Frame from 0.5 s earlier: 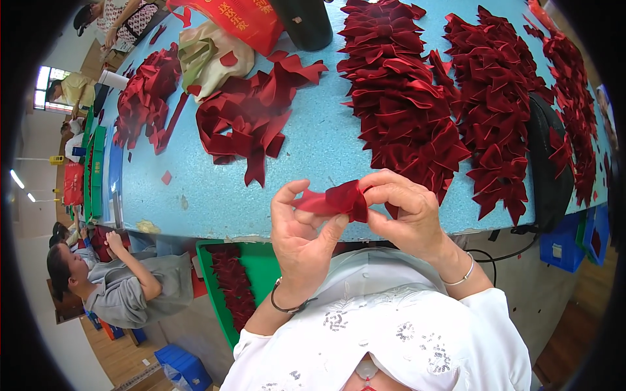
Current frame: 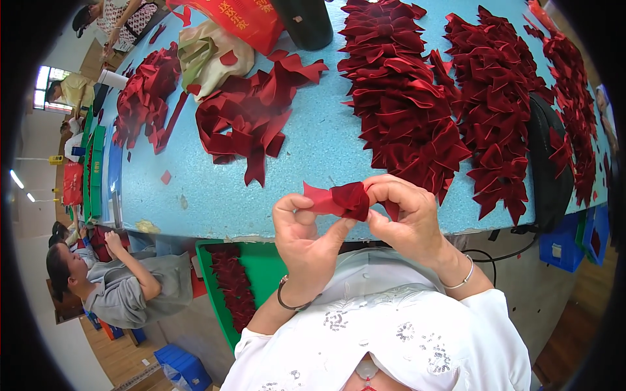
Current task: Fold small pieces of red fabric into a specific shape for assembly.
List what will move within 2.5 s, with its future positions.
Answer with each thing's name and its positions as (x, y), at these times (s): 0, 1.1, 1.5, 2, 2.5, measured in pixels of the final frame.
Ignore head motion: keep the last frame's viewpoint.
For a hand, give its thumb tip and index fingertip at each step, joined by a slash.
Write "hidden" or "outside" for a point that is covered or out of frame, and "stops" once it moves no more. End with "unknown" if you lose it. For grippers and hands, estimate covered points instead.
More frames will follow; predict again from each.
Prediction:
left hand: (355, 221)/(311, 200) (335, 224)/(294, 214) (340, 224)/(299, 203) (335, 226)/(299, 201) (331, 223)/(309, 191)
right hand: (373, 214)/(366, 201) (381, 236)/(379, 224) (368, 228)/(371, 214) (375, 228)/(380, 218) (374, 215)/(377, 209)

